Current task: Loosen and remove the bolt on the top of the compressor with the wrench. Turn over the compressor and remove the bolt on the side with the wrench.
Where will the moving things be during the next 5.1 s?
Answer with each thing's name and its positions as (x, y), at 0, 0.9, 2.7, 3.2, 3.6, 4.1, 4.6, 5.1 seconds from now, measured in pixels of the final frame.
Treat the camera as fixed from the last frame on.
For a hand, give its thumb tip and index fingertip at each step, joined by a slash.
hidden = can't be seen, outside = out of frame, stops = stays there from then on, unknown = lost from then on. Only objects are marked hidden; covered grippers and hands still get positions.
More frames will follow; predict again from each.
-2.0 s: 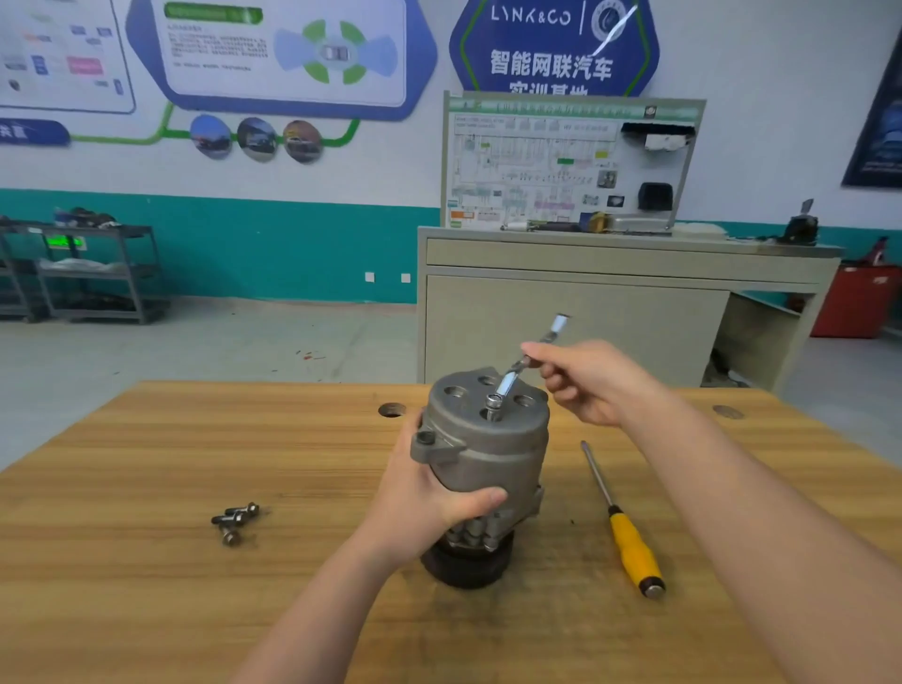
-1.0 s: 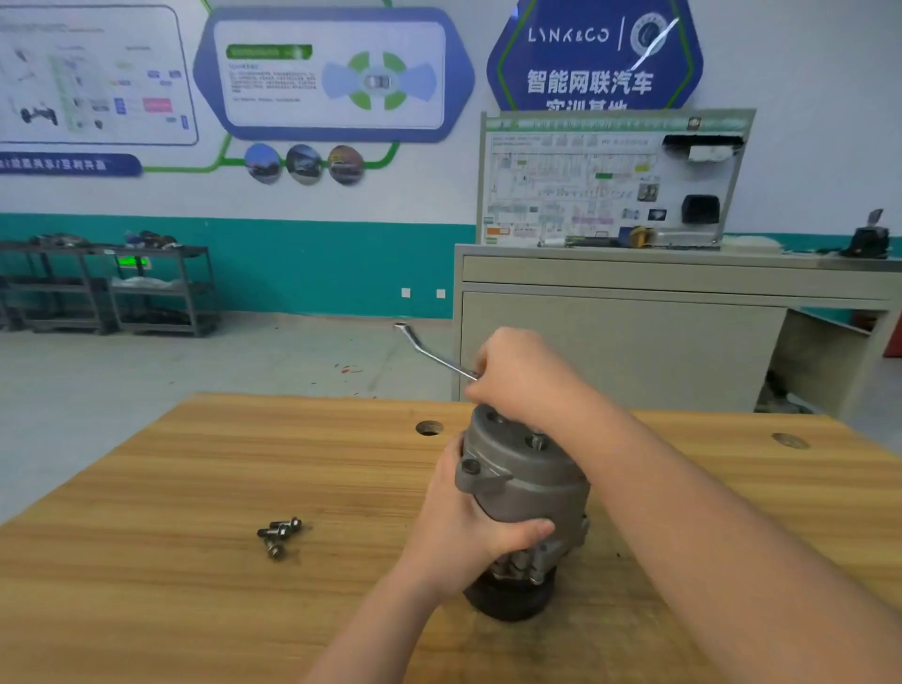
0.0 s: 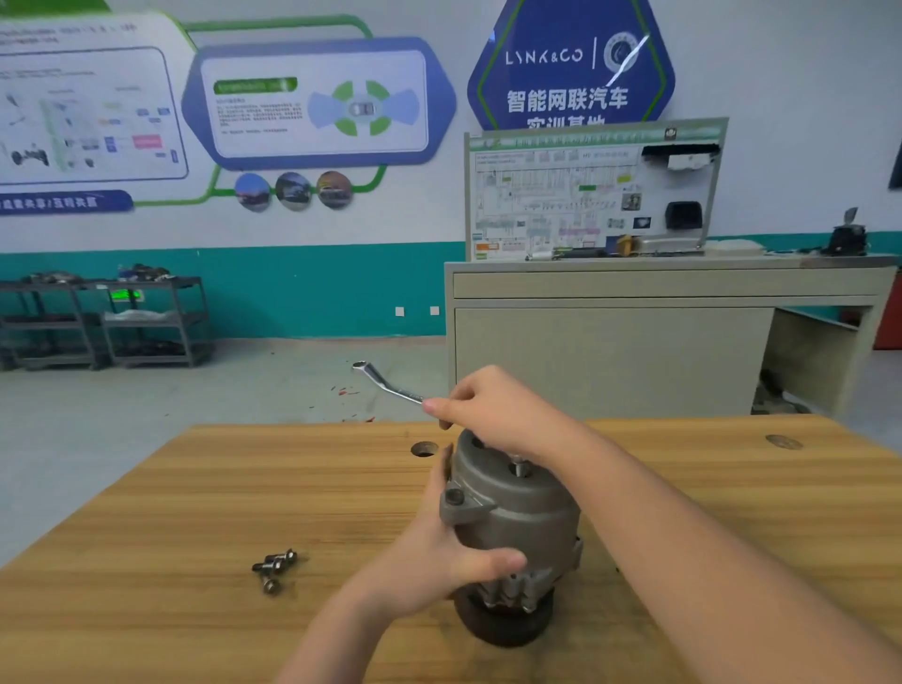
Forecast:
gray metal compressor with dark pulley: (514, 533) (514, 526) (514, 518) (526, 516) (518, 523) (511, 529) (461, 527) (458, 526)
silver offset ring wrench: (430, 405) (576, 408) (602, 593) (602, 593) (602, 593) (602, 593) (602, 593) (608, 576)
large steel flange bolt: (520, 467) (335, 459) (263, 605) stops
left hand: (530, 566)/(477, 443) (347, 449)/(347, 454) (576, 458)/(512, 402) (587, 522)/(547, 403) unknown
right hand: (420, 396)/(441, 430) (552, 377)/(554, 416) (521, 530)/(429, 569) unknown

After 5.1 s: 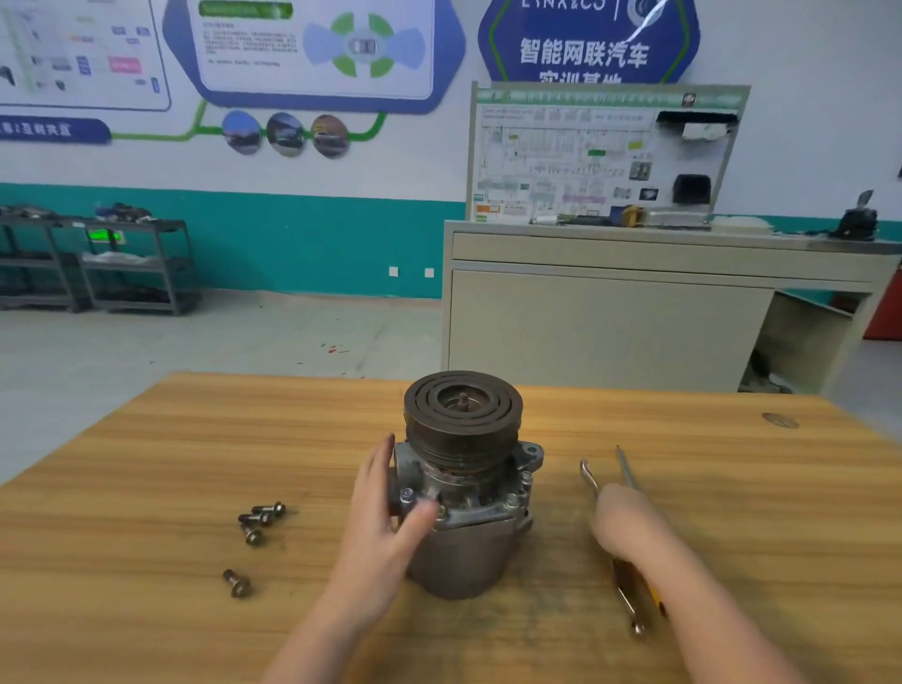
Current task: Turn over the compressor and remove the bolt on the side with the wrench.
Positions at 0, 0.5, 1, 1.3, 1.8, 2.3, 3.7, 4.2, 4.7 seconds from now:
silver offset ring wrench: (610, 543) (672, 487) (669, 502) (673, 515) (663, 555) (630, 497) (550, 592) (620, 487) (657, 489)
small brass-colored bolt: (441, 511) (441, 511) (441, 511) (441, 511) (516, 499) stops
left hand: (441, 491)/(398, 430) (507, 521)/(388, 476) (529, 518)/(419, 484) (504, 520)/(421, 481) (507, 516)/(429, 468) (512, 531)/(403, 428) (486, 542)/(413, 450) stops
right hand: (598, 512)/(596, 516) (689, 447)/(672, 462) (683, 456)/(651, 489) (698, 470)/(651, 509) (644, 507)/(594, 514) (652, 462)/(635, 474) (512, 503)/(538, 555) (581, 472)/(600, 486) (576, 467)/(603, 496)

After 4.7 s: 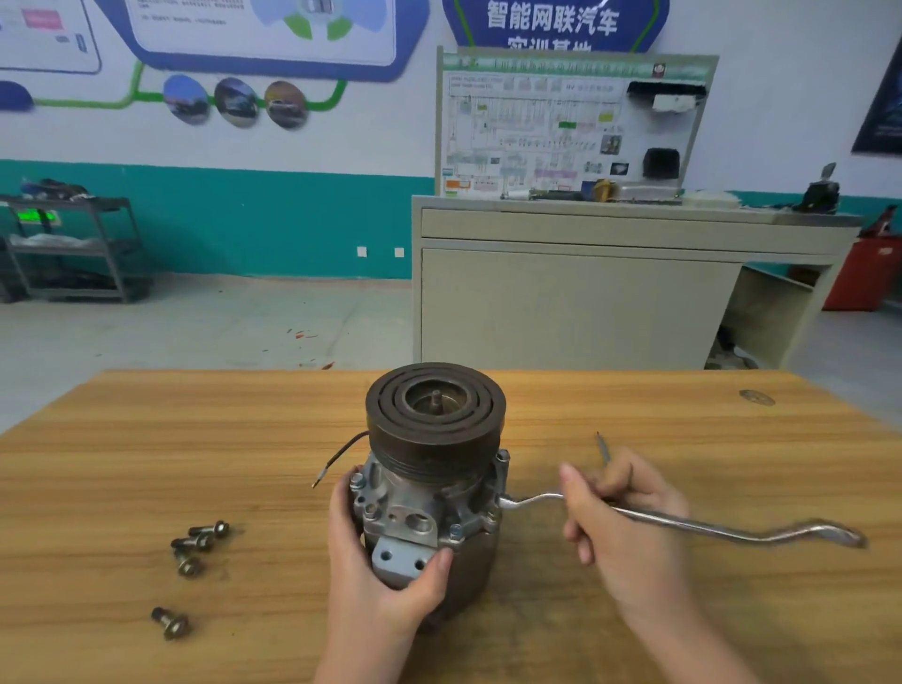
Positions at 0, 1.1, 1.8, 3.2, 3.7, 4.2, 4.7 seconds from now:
silver offset ring wrench: (676, 522) (604, 458) (570, 631) (606, 466) (564, 572) (556, 567) (556, 582)
right hand: (563, 475)/(595, 507) (551, 447)/(577, 462) (479, 562)/(513, 558) (548, 433)/(555, 471) (476, 525)/(534, 523) (480, 523)/(534, 518) (493, 517)/(533, 519)

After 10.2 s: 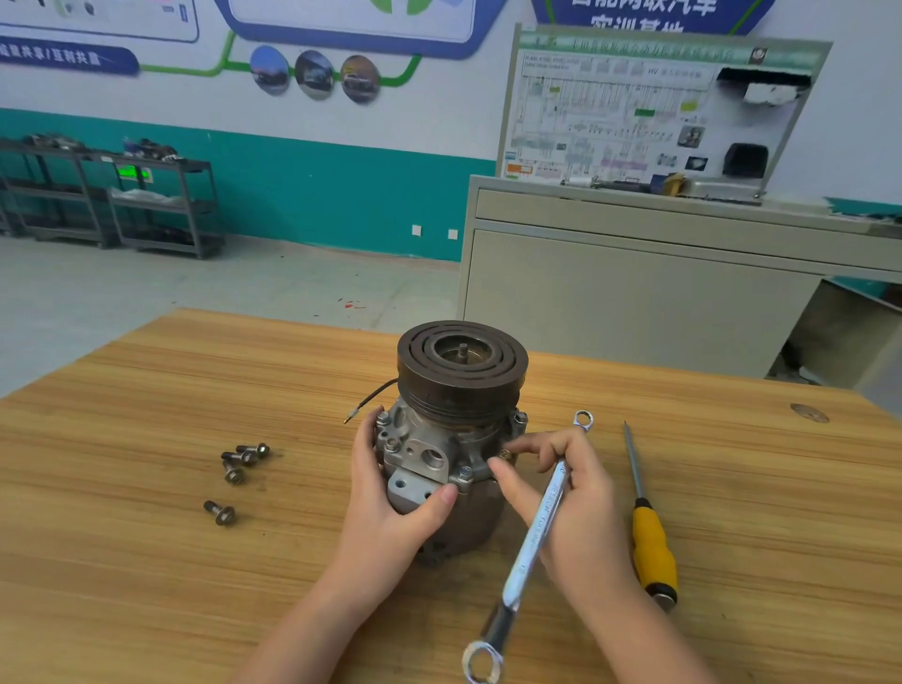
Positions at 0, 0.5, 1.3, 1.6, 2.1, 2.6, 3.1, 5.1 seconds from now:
silver offset ring wrench: (537, 536) (534, 538) (536, 534) (561, 538) (597, 557) (601, 549) (611, 570) hidden
small brass-colored bolt: (505, 454) (508, 455) (506, 454) (519, 445) (414, 484) (285, 486) (229, 444) (229, 444)
left hand: (464, 496)/(387, 399) (466, 495)/(388, 399) (464, 496)/(388, 400) (473, 493)/(434, 431) (399, 466)/(407, 473) (316, 483)/(287, 494) (279, 449)/(248, 416) unknown
right hand: (493, 468)/(540, 477) (497, 469)/(533, 478) (493, 463)/(535, 471) (502, 458)/(557, 470) (550, 453)/(515, 461) (488, 480)/(487, 467) (501, 480)/(475, 468) unknown

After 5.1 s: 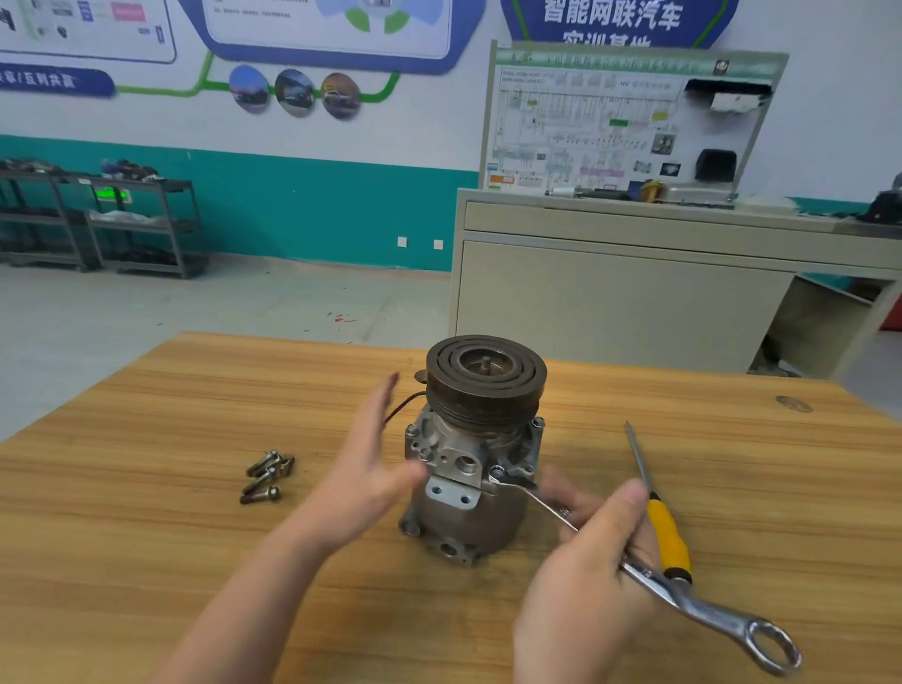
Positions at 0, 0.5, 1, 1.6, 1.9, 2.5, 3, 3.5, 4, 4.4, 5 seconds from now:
silver offset ring wrench: hidden (572, 453) (677, 554) (633, 459) (703, 463) (675, 519) (692, 491) (673, 549) (684, 474) (589, 562) (603, 419)

